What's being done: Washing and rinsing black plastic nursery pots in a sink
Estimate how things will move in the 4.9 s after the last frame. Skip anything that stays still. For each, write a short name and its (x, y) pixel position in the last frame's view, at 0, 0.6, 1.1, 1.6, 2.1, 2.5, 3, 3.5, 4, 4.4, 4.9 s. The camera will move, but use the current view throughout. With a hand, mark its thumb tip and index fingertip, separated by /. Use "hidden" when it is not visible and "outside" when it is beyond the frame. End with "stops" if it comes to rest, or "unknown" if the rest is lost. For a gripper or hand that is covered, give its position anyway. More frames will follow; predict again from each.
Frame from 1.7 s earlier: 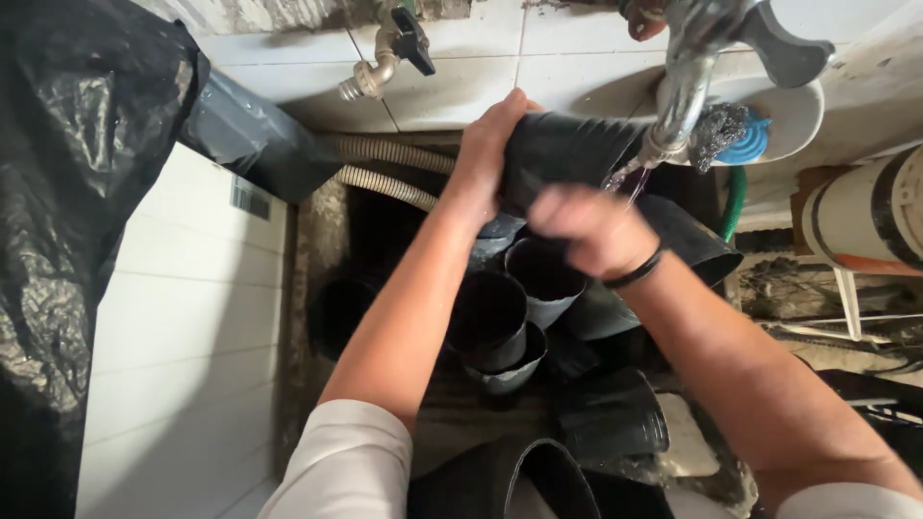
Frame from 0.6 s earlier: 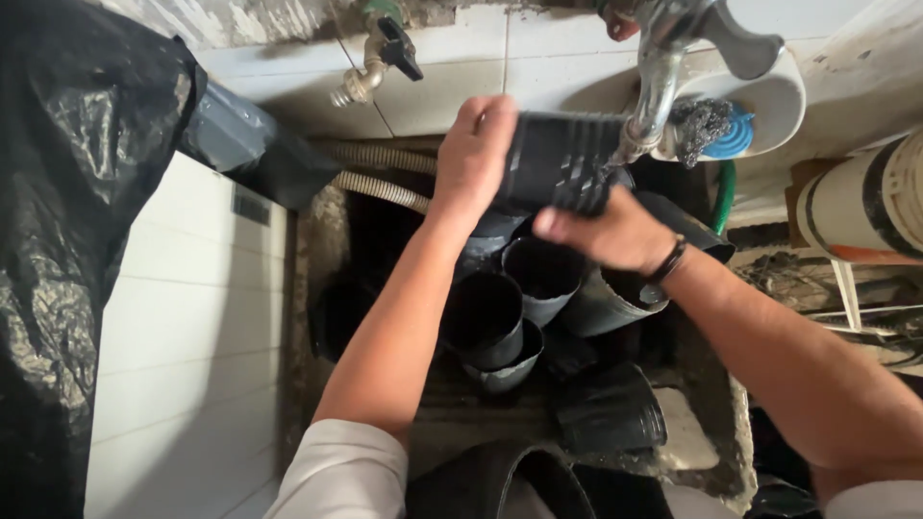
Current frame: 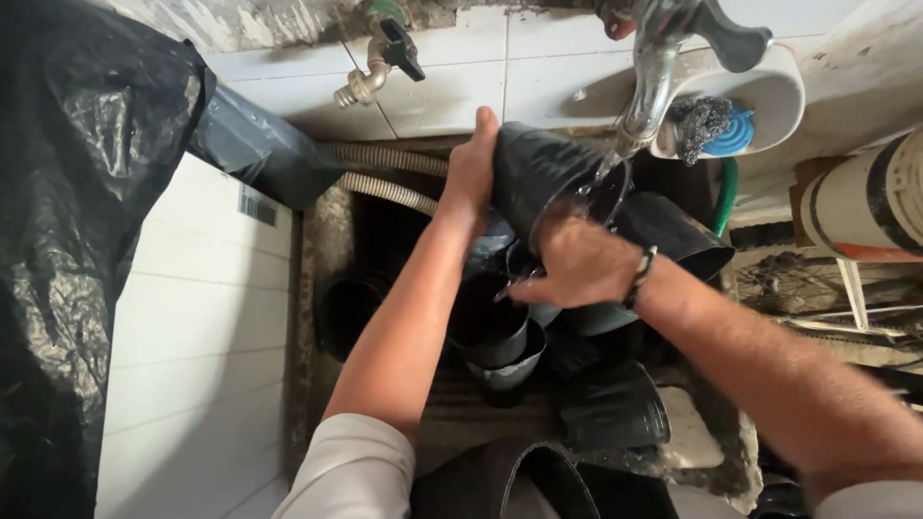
black plastic nursery pot: (555, 179) (559, 175) (580, 176) (553, 177) (568, 182) (575, 158) (582, 186) (595, 190) (587, 204) (498, 198) (351, 294)
left hand: (504, 105)/(512, 138) (507, 102)/(533, 100) (542, 93)/(557, 130) (517, 114)/(542, 123) (512, 108)/(550, 127) (537, 153)/(532, 116) (528, 174)/(544, 162) (556, 176)/(558, 146) (527, 195)/(537, 199) (402, 287)/(405, 307) (438, 388)/(443, 377)
right hand: (517, 280)/(535, 256) (521, 213)/(536, 186) (517, 273)/(556, 225) (530, 228)/(516, 207) (514, 291)/(555, 246) (588, 188)/(573, 165) (610, 167)/(620, 195) (650, 145)/(658, 146) (573, 242)/(579, 223) (486, 268)/(498, 269) (355, 359)/(346, 343)

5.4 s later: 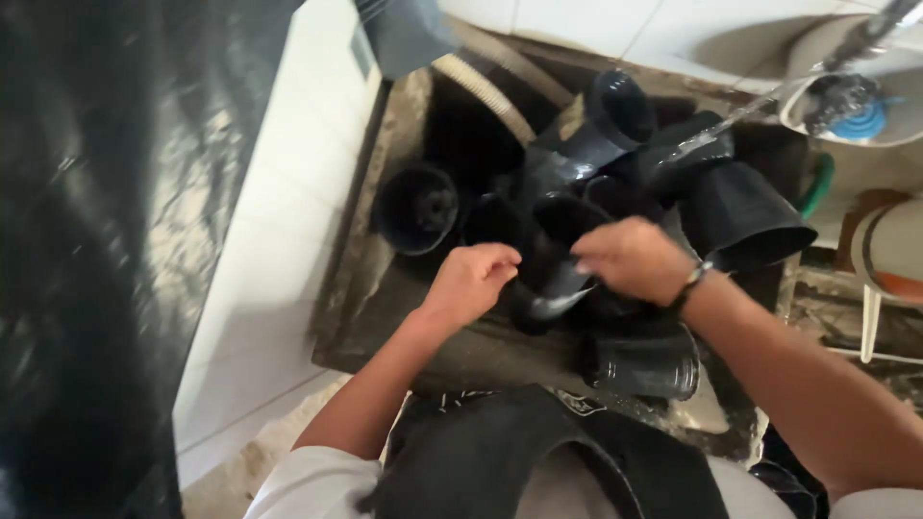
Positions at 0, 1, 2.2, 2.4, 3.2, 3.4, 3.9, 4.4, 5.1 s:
black plastic nursery pot: (565, 242) (701, 109) (716, 81) (703, 86) (706, 92) (701, 92) (696, 102) (696, 114) (670, 95)
left hand: (513, 267)/(520, 254) (683, 8)/(706, 46) (677, 3)/(713, 29) (662, 12)/(694, 33) (673, 26)/(698, 13) outside/(710, 40) (687, 9)/(700, 32) (696, 6)/(702, 40) (672, 24)/(655, 12)
right hand: (580, 264)/(573, 249) (668, 144)/(657, 100) (748, 97)/(689, 60) (700, 137)/(655, 108) (752, 46)/(722, 51) (667, 160)/(637, 111) (636, 177)/(634, 106) (651, 215)/(673, 111) (727, 88)/(726, 73)

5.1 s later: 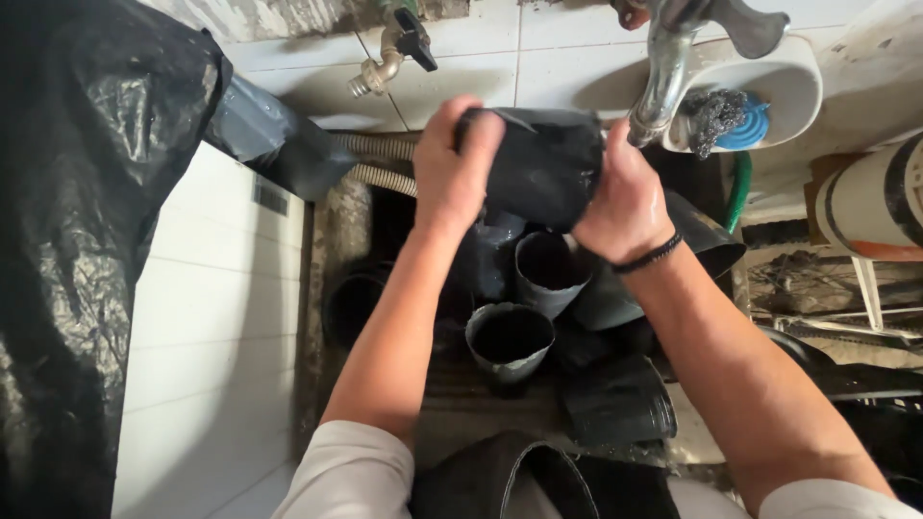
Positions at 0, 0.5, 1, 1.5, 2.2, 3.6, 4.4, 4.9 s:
black plastic nursery pot: (537, 167) (555, 171) (568, 151) (558, 155) (566, 151) (563, 137) (585, 170) (571, 169)
left hand: (496, 124)/(488, 110) (522, 123)/(516, 101) (506, 95)/(525, 101) (491, 93)/(520, 120) (506, 102)/(532, 104) (484, 113)/(523, 136) (554, 175)/(561, 118) (538, 196)/(526, 172)
right hand: (568, 161)/(566, 146) (588, 140)/(559, 140) (519, 235)/(537, 213) (548, 192)/(584, 180) (538, 163)/(596, 128) (557, 176)/(583, 169) (582, 186)/(607, 174) (605, 180)/(601, 166)

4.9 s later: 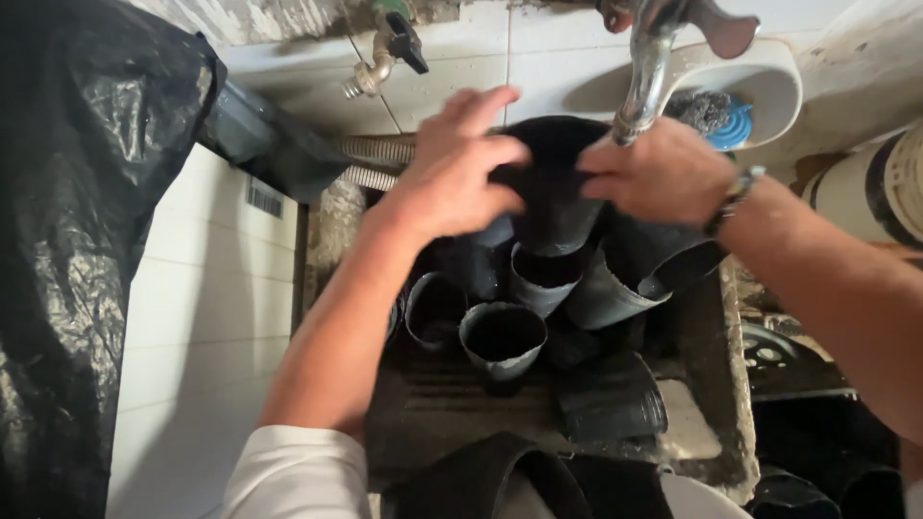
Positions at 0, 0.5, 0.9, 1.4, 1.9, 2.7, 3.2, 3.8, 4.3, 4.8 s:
black plastic nursery pot: (555, 180) (556, 192) (549, 189) (540, 150) (525, 230) (337, 302) (350, 318) stops
black plastic nursery pot: (547, 280) (547, 280) (547, 280) (547, 280) (547, 280) (546, 269) (546, 265) (542, 212) (548, 181) (549, 165)
left hand: (522, 207)/(510, 183) (551, 224)/(538, 194) (499, 154)/(488, 115) (527, 165)/(483, 127) (515, 237)/(489, 187) (331, 386)/(263, 362) (317, 391)/(277, 362) (477, 236)/(484, 195) (487, 125)/(514, 129) (477, 124)/(500, 113)
right hand: (587, 190)/(584, 177) (558, 195)/(572, 195) (565, 184)/(591, 177) (577, 183)/(601, 191) (540, 249)/(547, 249) (346, 361)/(335, 359) (536, 289)/(564, 267) (559, 211)/(595, 211) (522, 295)/(510, 214) (516, 174)/(493, 165)

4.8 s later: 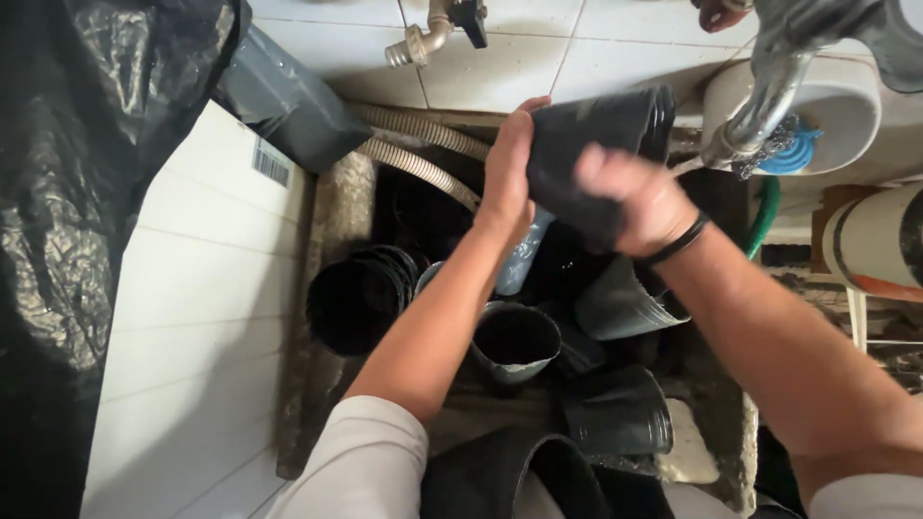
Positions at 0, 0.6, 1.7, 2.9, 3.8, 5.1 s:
black plastic nursery pot: (598, 161) (582, 181) (589, 160) (599, 174) (582, 231) (595, 213)
left hand: (531, 107)/(556, 96) (524, 115)/(559, 113) (525, 102)/(551, 109) (559, 153)/(550, 121) (613, 226)/(623, 133) (585, 236)/(562, 212)
right hand: (573, 171)/(543, 156) (562, 200)/(565, 185) (534, 202)/(520, 157) (586, 161)/(595, 170) (584, 223)/(584, 208) (607, 220)/(607, 197)

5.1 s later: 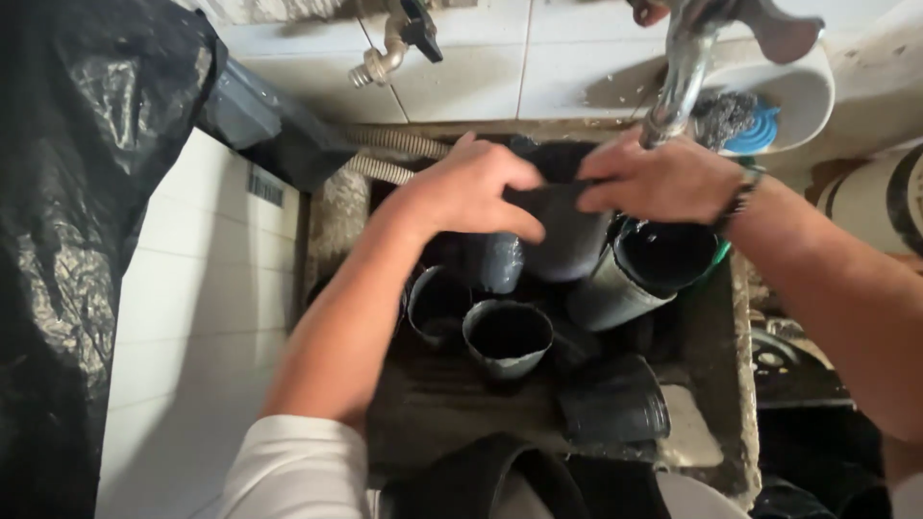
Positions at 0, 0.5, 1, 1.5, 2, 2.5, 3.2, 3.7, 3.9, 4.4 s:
black plastic nursery pot: (562, 213) (542, 210) (586, 207) (574, 177) (576, 186) (515, 282) (335, 321) (337, 331) stops
black plastic nursery pot: (508, 339) (508, 339) (508, 339) (508, 339) (508, 339) (508, 339) (508, 339) (538, 269) (562, 188) (576, 171)
left hand: (549, 235)/(527, 215) (503, 199)/(504, 167) (534, 149)/(558, 144) (532, 129)/(545, 133) (558, 199)/(524, 142) (502, 334)/(466, 287) (359, 398)/(297, 364) (377, 376)/(377, 355) (451, 276)/(449, 233) (507, 144)/(538, 135)
right hand: (570, 218)/(572, 198) (555, 204)/(590, 214) (479, 187)/(475, 206) (510, 132)/(489, 139) (589, 183)/(595, 181) (533, 297)/(535, 293) (379, 373)/(349, 356) (551, 289)/(582, 295) (576, 210)/(626, 216) (532, 212)/(518, 184)

